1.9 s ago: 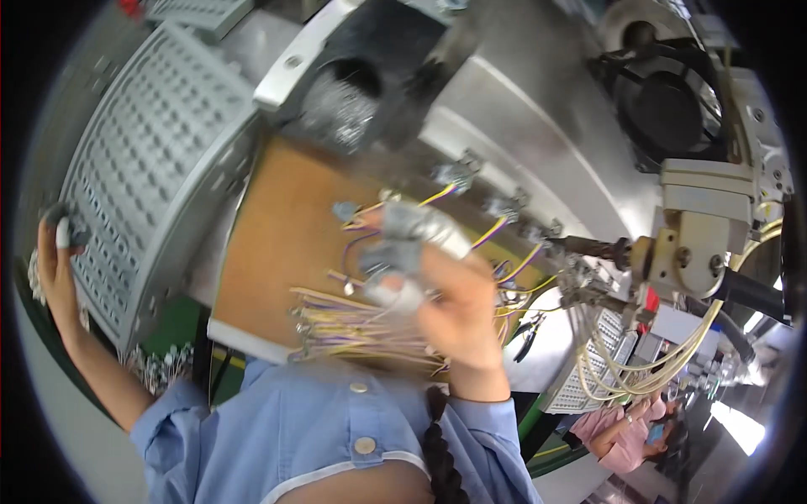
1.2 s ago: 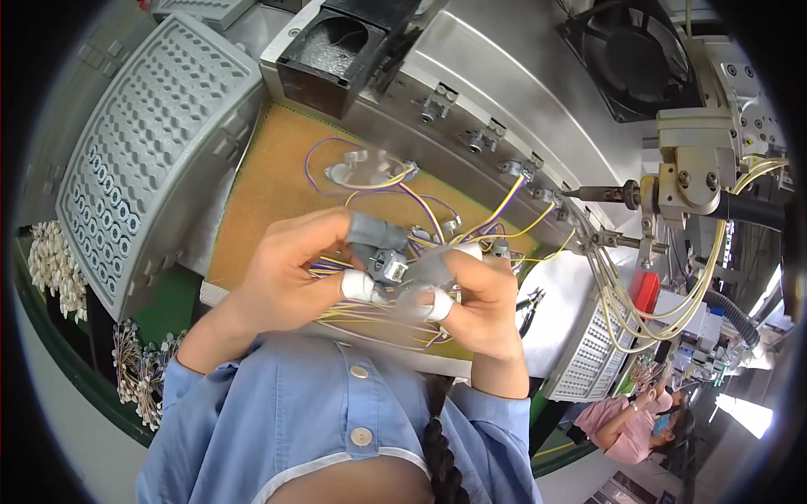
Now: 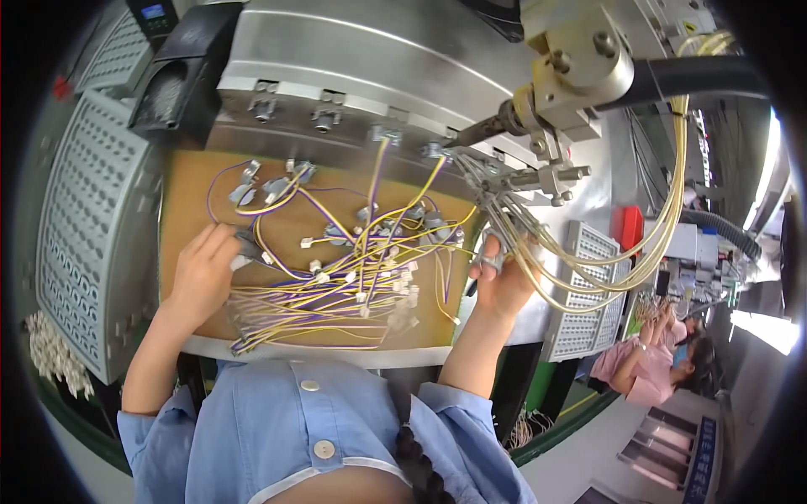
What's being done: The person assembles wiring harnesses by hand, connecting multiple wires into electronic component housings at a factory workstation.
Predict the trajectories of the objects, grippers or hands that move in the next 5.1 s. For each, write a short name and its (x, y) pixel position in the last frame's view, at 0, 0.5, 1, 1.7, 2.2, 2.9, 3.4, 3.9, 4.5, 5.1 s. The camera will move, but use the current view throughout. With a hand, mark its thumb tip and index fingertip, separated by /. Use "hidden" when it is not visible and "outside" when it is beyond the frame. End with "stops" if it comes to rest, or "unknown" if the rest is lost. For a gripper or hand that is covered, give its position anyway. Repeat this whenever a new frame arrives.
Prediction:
yellow-purple wire harness with circuit board: (469, 261) (448, 259) hidden hidden hidden hidden (462, 245) stops
small metal potentiometer: hidden hidden hidden hidden (209, 266) (233, 281) (226, 262) (288, 159) (266, 109) (266, 109)
yellow-purple wire harness with circuit board: hidden hidden (214, 288) (199, 242) (235, 267) (259, 296) (260, 285) (278, 204) (257, 168) (257, 168)
left hand: (234, 253)/(242, 249) (272, 219)/(274, 196) (207, 243)/(203, 221) (54, 253)/(47, 238) (215, 277)/(212, 233) (228, 294)/(234, 268) (225, 294)/(218, 249) (211, 280)/(210, 265) (217, 252)/(210, 229) (48, 273)/(38, 256)
right hand: (540, 241)/(514, 218) (531, 202)/(509, 187) (252, 252)/(253, 233) (231, 257)/(239, 241) (240, 268)/(249, 258) (255, 298)/(272, 287) (230, 293)/(242, 274) (297, 157)/(275, 172) (296, 155)/(291, 138) (293, 222)/(295, 209)

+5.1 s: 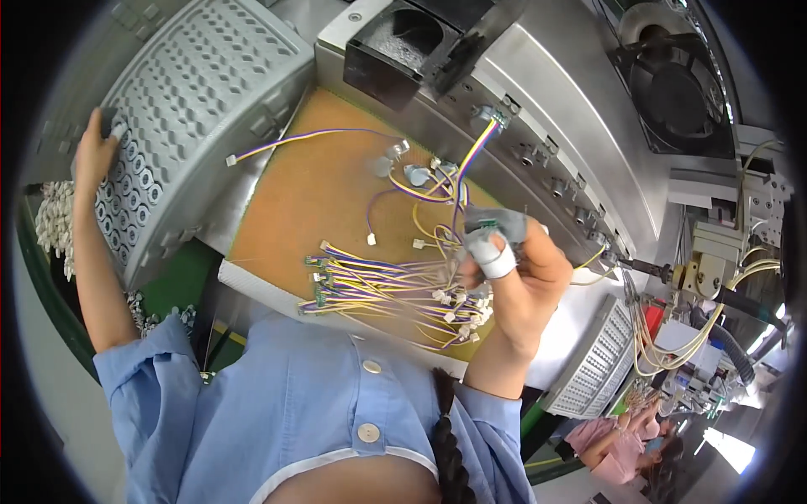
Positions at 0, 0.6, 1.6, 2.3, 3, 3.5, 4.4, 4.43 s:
small metal potentiometer: hidden (408, 259) (497, 223) (540, 167) stops
yellow-purple wire harness with circuit board: (459, 258) (430, 282) (475, 267) (499, 207) stops
small metal potentiometer: hidden hidden hidden hidden hidden (268, 192) (457, 290) (460, 287)
yellow-purple wire harness with circuit board: hidden hidden hidden hidden (507, 251) (455, 249) (466, 319) (466, 317)
left hand: (105, 138)/(100, 116) (375, 262)/(405, 234) (321, 265)/(336, 247) (406, 246)/(417, 232) (97, 166)/(100, 148) (269, 192)/(273, 124) (406, 268)/(438, 261) (408, 266)/(440, 258)
right hand: (489, 236)/(484, 223) (414, 289)/(429, 282) (516, 239)/(476, 225) (513, 243)/(518, 215) (456, 264)/(456, 254) (420, 250)/(426, 247) (453, 295)/(449, 283) (457, 290)/(452, 278)

